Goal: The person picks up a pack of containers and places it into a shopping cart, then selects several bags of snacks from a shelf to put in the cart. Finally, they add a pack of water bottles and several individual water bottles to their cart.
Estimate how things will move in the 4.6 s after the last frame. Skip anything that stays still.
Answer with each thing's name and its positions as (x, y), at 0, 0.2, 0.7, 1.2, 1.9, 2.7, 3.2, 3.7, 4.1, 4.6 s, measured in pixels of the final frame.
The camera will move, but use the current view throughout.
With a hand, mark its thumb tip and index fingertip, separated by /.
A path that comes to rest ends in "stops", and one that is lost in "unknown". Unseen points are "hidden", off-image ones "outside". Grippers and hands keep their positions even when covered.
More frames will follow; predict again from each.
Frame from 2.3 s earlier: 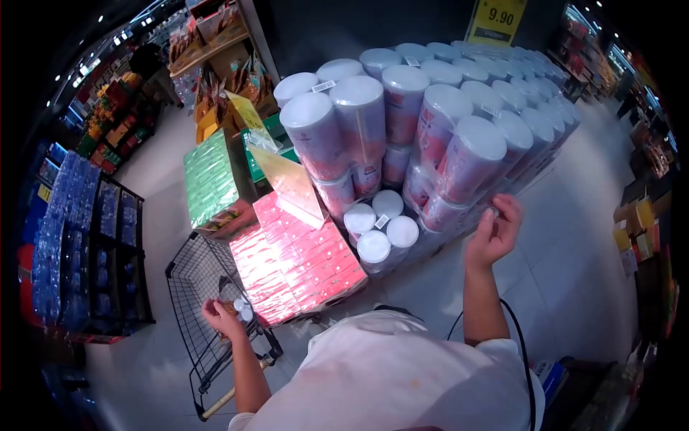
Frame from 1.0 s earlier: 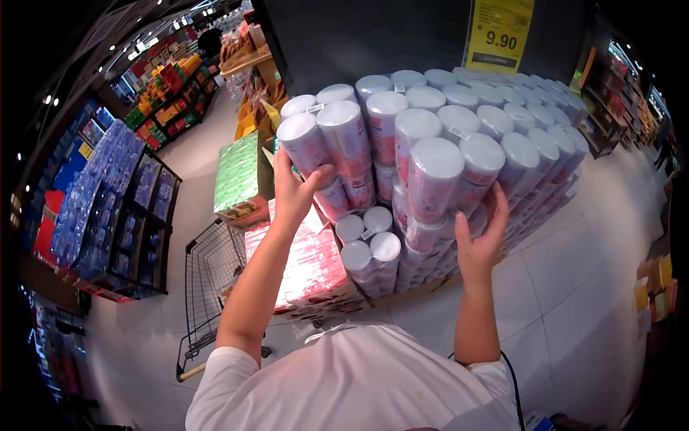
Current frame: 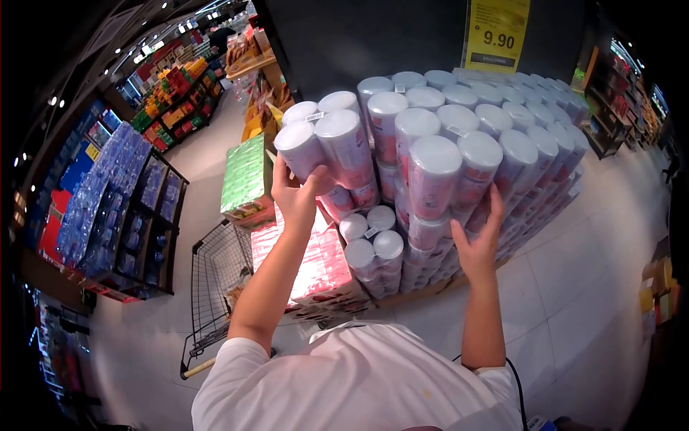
four-pack of pink containers with white lids: (324, 142) (314, 164) (333, 273) (261, 299) (200, 292) (244, 298) (245, 293) (255, 287) (254, 287) (257, 226)
left hand: (323, 168)/(295, 145) (288, 183)/(273, 163) (321, 308)/(268, 276) (219, 305)/(244, 291) (183, 299)/(191, 290) (239, 297)/(235, 293) (252, 292)/(234, 281) (257, 285)/(243, 275) (247, 287)/(237, 277) (205, 278)/(211, 280)
right hand: (457, 220)/(493, 186) (458, 248)/(492, 219) (344, 298)/(376, 255) (272, 328)/(250, 306) (195, 321)/(184, 290) (227, 315)/(240, 294) (235, 322)/(243, 296) (240, 330)/(245, 307) (230, 331)/(235, 307) (247, 343)/(249, 317)

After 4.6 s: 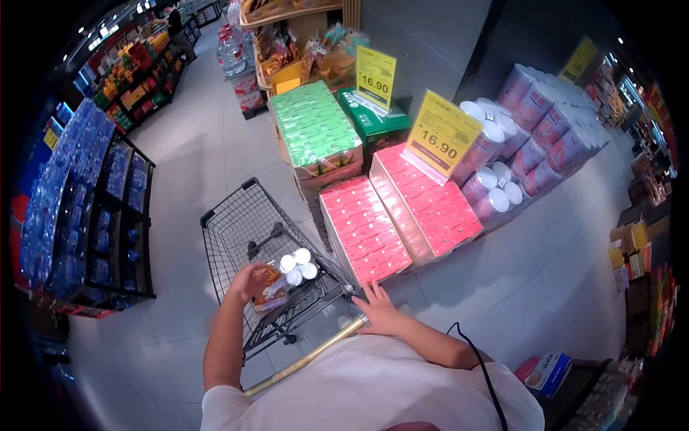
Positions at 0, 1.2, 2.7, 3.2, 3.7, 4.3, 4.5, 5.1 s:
black wire shopping cart: (274, 269) (266, 269) (205, 211) (199, 185) (200, 163) (208, 146) (206, 141) (202, 134)
left hand: (257, 264)/(262, 265) (245, 375)/(225, 377) (157, 270)/(152, 272) (149, 232)/(146, 233) (159, 198)/(157, 192) (166, 173)/(165, 168) (166, 166)/(165, 162) (177, 142)/(177, 141)
right hand: (361, 331)/(354, 298) (366, 318)/(356, 317) (243, 228)/(240, 228) (227, 188)/(225, 188) (218, 162)/(216, 162) (222, 137)/(222, 138) (224, 134)/(222, 135) (225, 131)/(222, 130)

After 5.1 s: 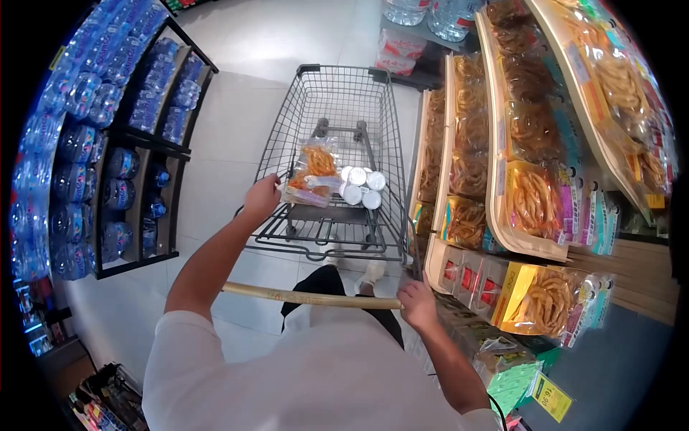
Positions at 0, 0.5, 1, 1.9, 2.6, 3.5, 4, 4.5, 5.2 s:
black wire shopping cart: (334, 178) (341, 177) (347, 171) (321, 224) (338, 148) (338, 148) (414, 164) (416, 157) (402, 154)
snack bag with purple label: (319, 164) (319, 173) (319, 173) (305, 230) (423, 294) (488, 235) (528, 193) (536, 193) (541, 199)
left hand: (277, 190)/(277, 184) (310, 190)/(308, 181) (308, 187)/(309, 185) (248, 311)/(251, 310) (343, 380)/(369, 345) (427, 229)/(436, 186) (368, 224)/(370, 209) (370, 221)/(373, 207) (359, 221)/(361, 210)
right hand: (405, 301)/(401, 297) (400, 309)/(399, 303) (390, 323)/(391, 316) (355, 331)/(375, 301) (374, 397)/(370, 380) (520, 286)/(534, 270) (550, 218)/(554, 219) (556, 219)/(552, 225) (536, 198)/(533, 199)

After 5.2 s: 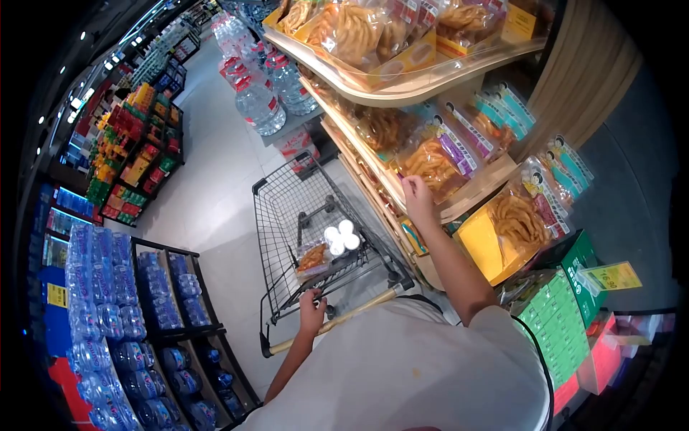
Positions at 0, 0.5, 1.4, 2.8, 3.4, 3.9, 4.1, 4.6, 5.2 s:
black wire shopping cart: (315, 239) (314, 243) (313, 246) (284, 228) (296, 227) (285, 227) (282, 227) (335, 233) (335, 233)
snack bag with purple label: (435, 163) (437, 161) (429, 165) (456, 167) stops
snack bag with purple label: (312, 259) (312, 259) (312, 259) (312, 259) (328, 270) (311, 249) (300, 239) (337, 234) (448, 158)
left hand: (324, 299)/(320, 292) (325, 300)/(320, 293) (326, 299)/(321, 292) (294, 271)/(293, 271) (306, 274)/(308, 276) (283, 239)/(283, 241) (276, 232)/(274, 233) (296, 224)/(300, 221) (409, 196)/(408, 173)
right hand: (405, 180)/(409, 180) (415, 166)/(410, 175) (434, 155)/(438, 146) (382, 267)/(379, 252) (384, 258)/(382, 245) (384, 256)/(384, 244) (380, 258)/(383, 243) (361, 246)/(362, 228) (456, 190)/(454, 187)

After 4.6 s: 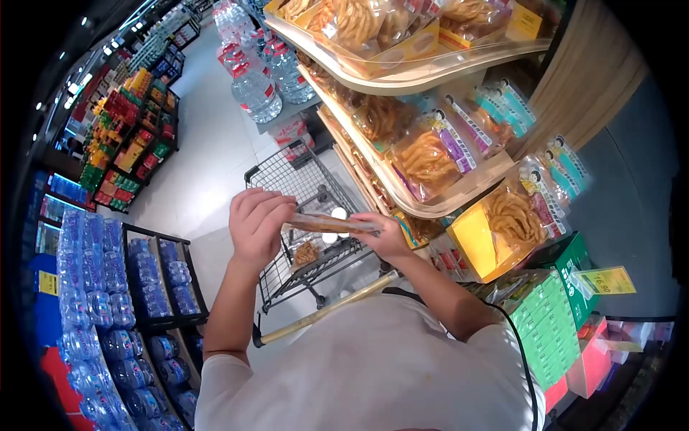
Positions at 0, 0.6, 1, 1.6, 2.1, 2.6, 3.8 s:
black wire shopping cart: (310, 232) (310, 232) (310, 232) (310, 232) (310, 232) (310, 232) (321, 199)
snack bag with purple label: (328, 224) (457, 156) (427, 151) stops
left hand: (285, 210)/(290, 206) (403, 187)/(404, 163) (402, 193)/(424, 165) (405, 175)/(412, 139) (403, 178)/(419, 143) (399, 176)/(421, 146) (318, 244)/(318, 236)
right hand: (352, 236)/(354, 218) (452, 183)/(450, 180) (423, 181)/(432, 175) (423, 197)/(429, 195) (424, 201)/(430, 199) (415, 198)/(420, 203) (380, 249)/(382, 238)

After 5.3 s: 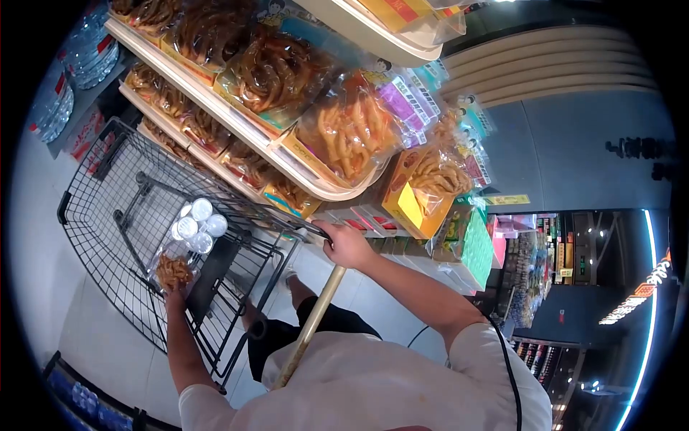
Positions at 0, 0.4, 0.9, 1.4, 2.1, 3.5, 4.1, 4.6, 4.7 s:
black wire shopping cart: (178, 248) (177, 247) (186, 250) (210, 274) (346, 305) stops
snack bag with dark red label: (173, 270) (174, 269) (175, 275) (192, 291) (484, 239) (460, 188) (453, 182) stops
left hand: (183, 295)/(178, 278) (186, 299)/(188, 284) (183, 301)/(181, 292) (174, 301)/(172, 299) (515, 250)/(528, 237) (418, 224)/(421, 211) (413, 216)/(418, 197) (430, 229)/(438, 212) (442, 242)/(452, 226)
right hand: (329, 244)/(317, 224) (330, 244)/(319, 225) (330, 244)/(321, 228) (329, 247)/(327, 235) (446, 247)/(445, 231) (457, 232)/(453, 224) (450, 218)/(450, 211) (440, 228)/(438, 218) (444, 237)/(445, 225)

